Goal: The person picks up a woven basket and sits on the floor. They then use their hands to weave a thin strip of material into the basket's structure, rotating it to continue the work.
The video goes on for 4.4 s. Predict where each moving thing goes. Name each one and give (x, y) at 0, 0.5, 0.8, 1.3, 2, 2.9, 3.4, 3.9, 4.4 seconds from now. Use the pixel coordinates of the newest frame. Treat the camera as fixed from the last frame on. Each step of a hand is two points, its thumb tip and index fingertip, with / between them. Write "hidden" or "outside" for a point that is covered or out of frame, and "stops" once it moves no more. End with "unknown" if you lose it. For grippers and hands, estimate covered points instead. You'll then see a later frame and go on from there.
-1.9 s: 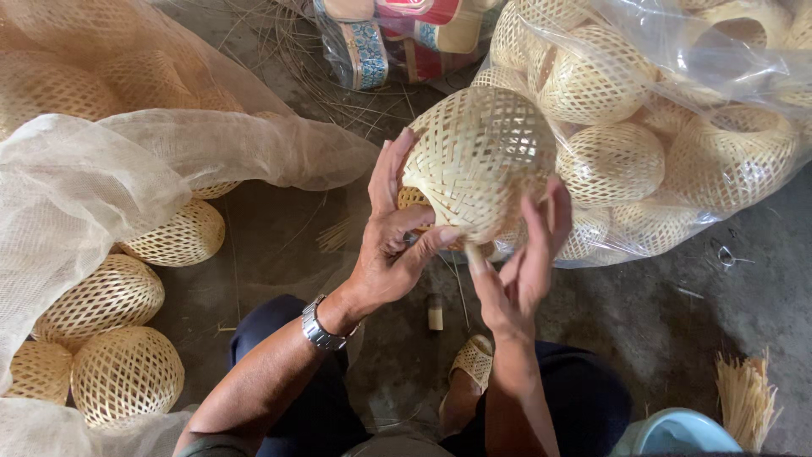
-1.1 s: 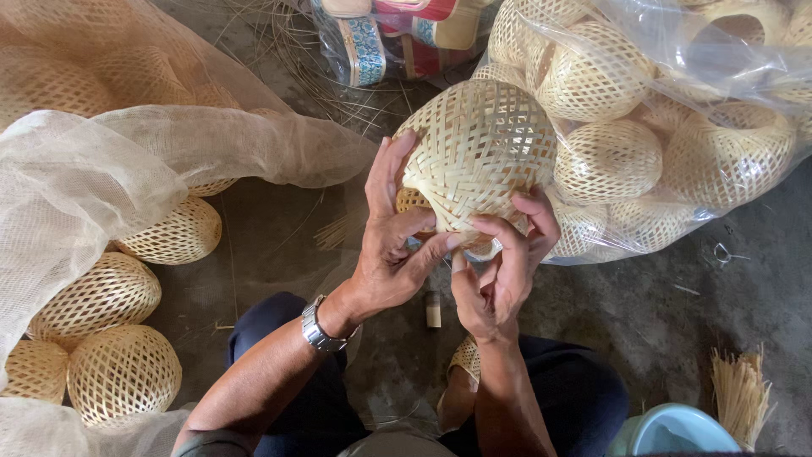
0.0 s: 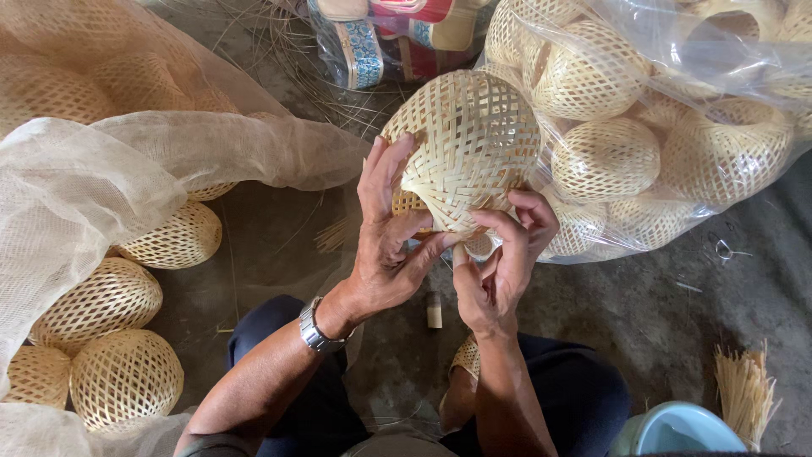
round woven bamboo basket: (459, 152) (454, 149) (442, 153) (439, 153) (451, 160) (454, 156) (452, 154) (462, 151) (462, 155)
right hand: (463, 248)/(478, 213) (460, 251)/(471, 220) (458, 249)/(457, 215) (447, 248)/(449, 217) (449, 250)/(453, 222) (457, 244)/(468, 216) (454, 251)/(464, 220) (464, 239)/(480, 213) (452, 243)/(474, 230)

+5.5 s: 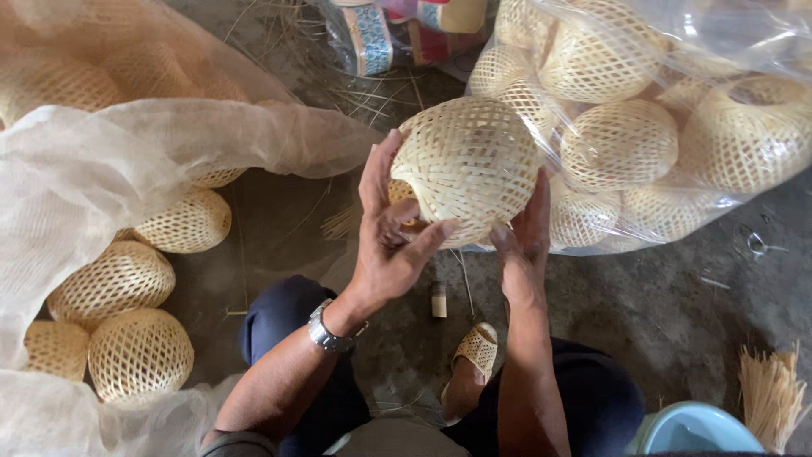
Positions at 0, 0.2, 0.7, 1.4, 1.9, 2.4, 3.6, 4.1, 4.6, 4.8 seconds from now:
round woven bamboo basket: (464, 170) (468, 169) (449, 156) (414, 149) (410, 147) (422, 153) (416, 151) stops
left hand: (450, 228)/(443, 198) (449, 237)/(436, 215) (441, 235)/(441, 211) (427, 227)/(414, 212) (414, 228)/(409, 219) (419, 230)/(405, 222) (420, 228)/(398, 210) (422, 234)/(408, 214) (416, 235)/(404, 214) (419, 232)/(399, 211)
right hand: (493, 224)/(542, 169) (496, 224)/(542, 171) (449, 251)/(458, 220) (424, 248)/(428, 213) (422, 250)/(422, 214) (427, 239)/(431, 203) (422, 232)/(431, 200) (424, 230)/(431, 201) (422, 232)/(429, 208) (423, 236)/(427, 209)

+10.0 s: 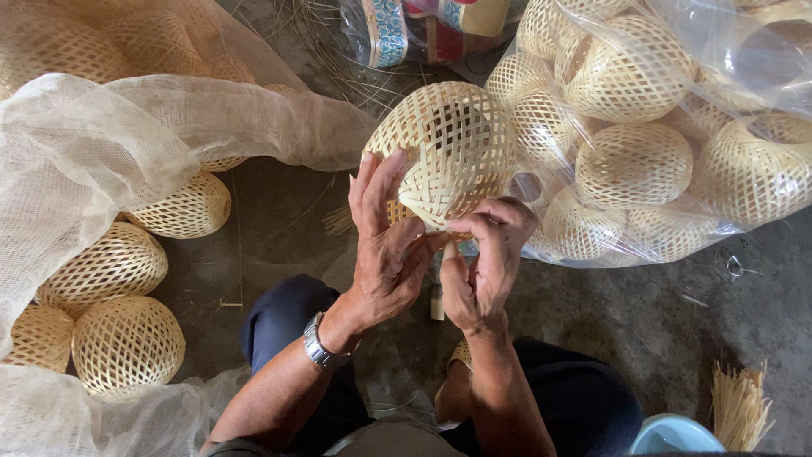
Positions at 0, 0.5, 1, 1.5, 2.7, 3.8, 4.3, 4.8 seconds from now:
round woven bamboo basket: (440, 156) (431, 160) (466, 167) (444, 158) (431, 165) (444, 169) stops
right hand: (455, 250)/(455, 223) (450, 249)/(445, 219) (469, 228)/(519, 191) (458, 243)/(469, 220) (456, 232)/(466, 210) (443, 234)/(456, 214) (446, 247)/(456, 235) (447, 249)/(457, 235)

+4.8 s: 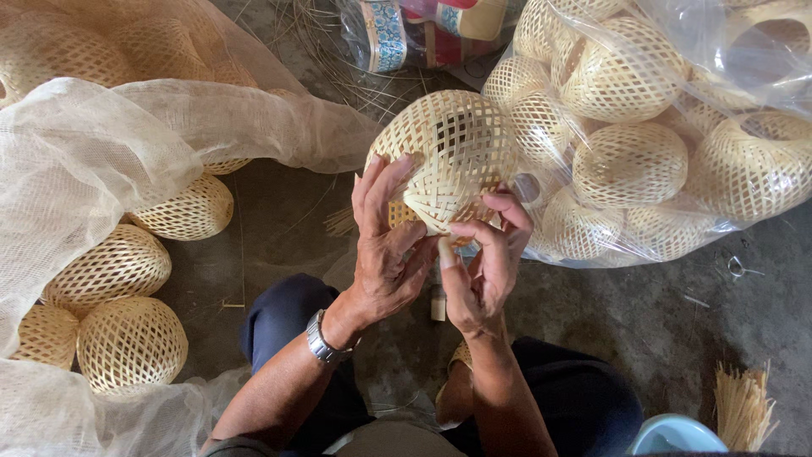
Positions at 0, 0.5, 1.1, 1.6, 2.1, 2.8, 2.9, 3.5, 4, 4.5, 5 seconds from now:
round woven bamboo basket: (443, 164) (442, 167) (422, 156) (441, 164) (436, 160) (429, 160) (434, 160) (471, 171) (443, 157) (445, 162) (445, 163)
left hand: (441, 242)/(441, 229) (447, 256)/(434, 240) (440, 238)/(425, 228) (425, 244)/(428, 235) (437, 244)/(435, 230) (431, 245)/(420, 246) (436, 249)/(423, 245) (441, 248)/(440, 231) (442, 237)/(426, 230) (444, 237)/(425, 223) (442, 240)/(420, 219)
right hand: (447, 244)/(457, 230) (455, 243)/(471, 220) (431, 271)/(452, 264) (432, 250)/(462, 218) (427, 243)/(453, 225) (437, 250)/(444, 234) (436, 248)/(446, 228) (509, 227)/(548, 178) (455, 249)/(465, 227) (451, 253)/(455, 221) (447, 261)/(450, 230)

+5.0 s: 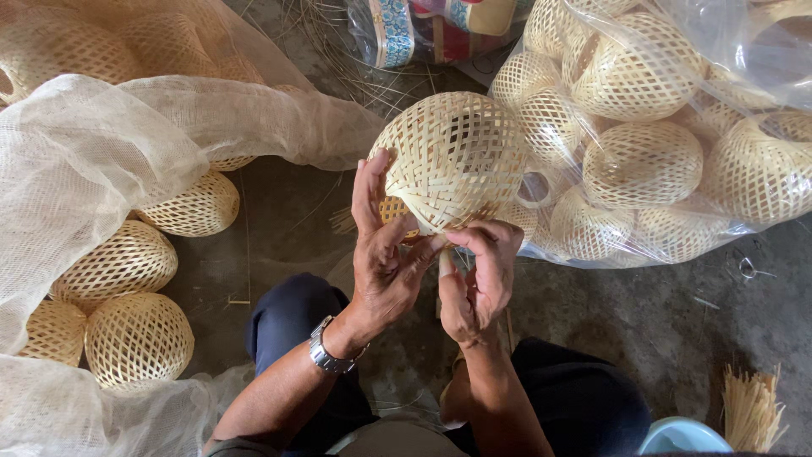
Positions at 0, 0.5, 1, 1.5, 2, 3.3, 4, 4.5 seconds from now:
round woven bamboo basket: (448, 164) (442, 159) (435, 156) (427, 151) (455, 153) (446, 158) (451, 164) (452, 167)
right hand: (449, 264)/(452, 232) (448, 250)/(460, 218) (453, 256)/(455, 223) (445, 252)/(447, 220) (492, 226)/(549, 179) (448, 243)/(466, 220) (441, 248)/(454, 226) (455, 245)/(472, 224)

